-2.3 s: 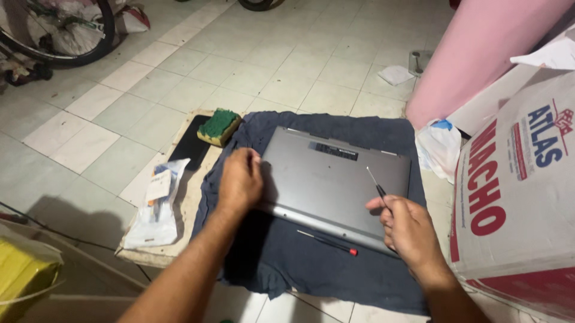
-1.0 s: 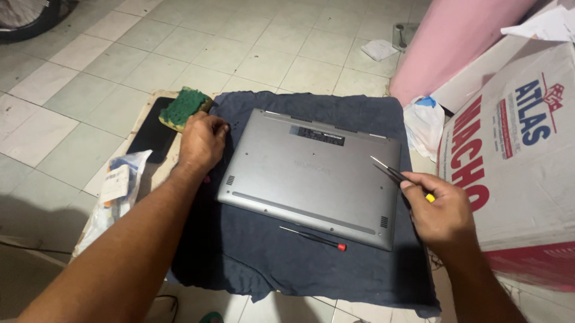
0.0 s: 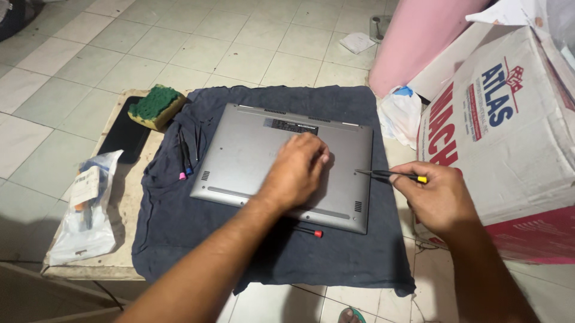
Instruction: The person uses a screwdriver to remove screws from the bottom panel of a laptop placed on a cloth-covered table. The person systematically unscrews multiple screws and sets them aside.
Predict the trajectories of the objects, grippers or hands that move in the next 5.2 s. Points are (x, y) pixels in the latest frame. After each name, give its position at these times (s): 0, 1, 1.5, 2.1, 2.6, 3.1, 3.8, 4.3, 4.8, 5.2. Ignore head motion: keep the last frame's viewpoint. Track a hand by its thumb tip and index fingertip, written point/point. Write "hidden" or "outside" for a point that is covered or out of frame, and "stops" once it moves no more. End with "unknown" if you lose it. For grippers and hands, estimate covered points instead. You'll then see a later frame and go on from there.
black precision screwdriver with yellow cap: (392, 174) (372, 170) (364, 164) (366, 165) hidden hidden (365, 159) (363, 155) (363, 150) (366, 150)
left hand: (324, 156)/(322, 155) (351, 184)/(353, 170) (353, 185)/(353, 169) (356, 185)/(356, 165) (371, 166)/(376, 163) (363, 165)/(369, 157) (347, 188)/(339, 158) stops
right hand: (395, 180)/(393, 175) (375, 166)/(388, 159) (366, 163)/(389, 161) (362, 169)/(382, 160) (369, 147)/(383, 147) (369, 157)/(379, 151) (359, 156)/(385, 159) (359, 152)/(373, 154) (353, 156)/(353, 150) (355, 154)/(369, 152)

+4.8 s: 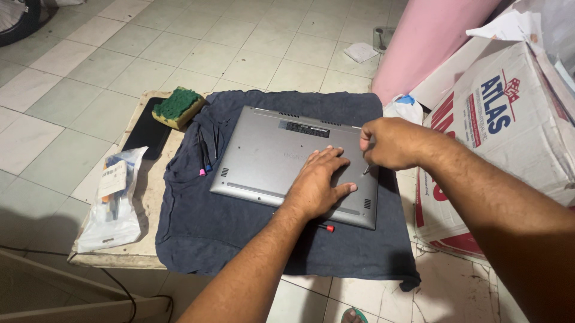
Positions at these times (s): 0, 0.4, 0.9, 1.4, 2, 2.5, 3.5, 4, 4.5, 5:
black precision screwdriver with yellow cap: (371, 151) (373, 152) (375, 150) (379, 157) (391, 166) (395, 159) (388, 158) (402, 155) (370, 160) (346, 164)
left hand: (356, 190)/(348, 161) (355, 189)/(349, 161) (356, 191)/(348, 161) (357, 190)/(348, 161) (353, 173)/(351, 157) (360, 177)/(362, 174) (366, 178)/(362, 171) (372, 156)/(370, 156) (352, 166)/(355, 170) (332, 178)/(331, 172)
right hand: (361, 156)/(362, 152) (363, 155)/(376, 154) (370, 158)/(373, 153) (376, 162)/(379, 161) (401, 174)/(392, 166) (402, 169)/(395, 161) (397, 168)/(391, 159) (395, 166)/(389, 164) (363, 169)/(359, 172) (343, 175)/(337, 181)

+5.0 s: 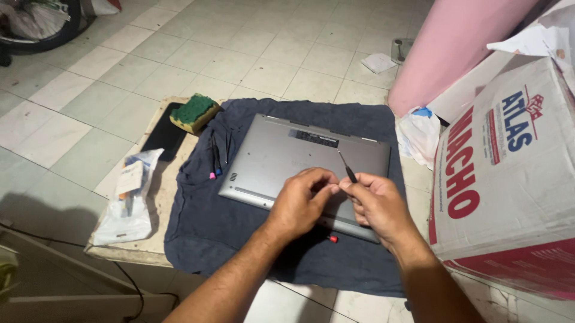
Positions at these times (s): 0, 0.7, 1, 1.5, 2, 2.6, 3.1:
black precision screwdriver with yellow cap: (350, 174) (343, 174) (340, 173) (364, 163) (396, 167) (399, 154) (402, 151)
left hand: (335, 188)/(334, 181) (233, 129)/(230, 127) (234, 132)/(234, 126) (231, 163)/(229, 154) (227, 168)/(230, 160) (229, 167)/(238, 159) (235, 160)/(244, 151)
right hand: (347, 185)/(341, 191) (346, 182)/(341, 177) (341, 180)/(338, 173) (364, 169)/(366, 168) (402, 178)/(398, 184) (403, 163)/(396, 165) (407, 161)/(398, 163)

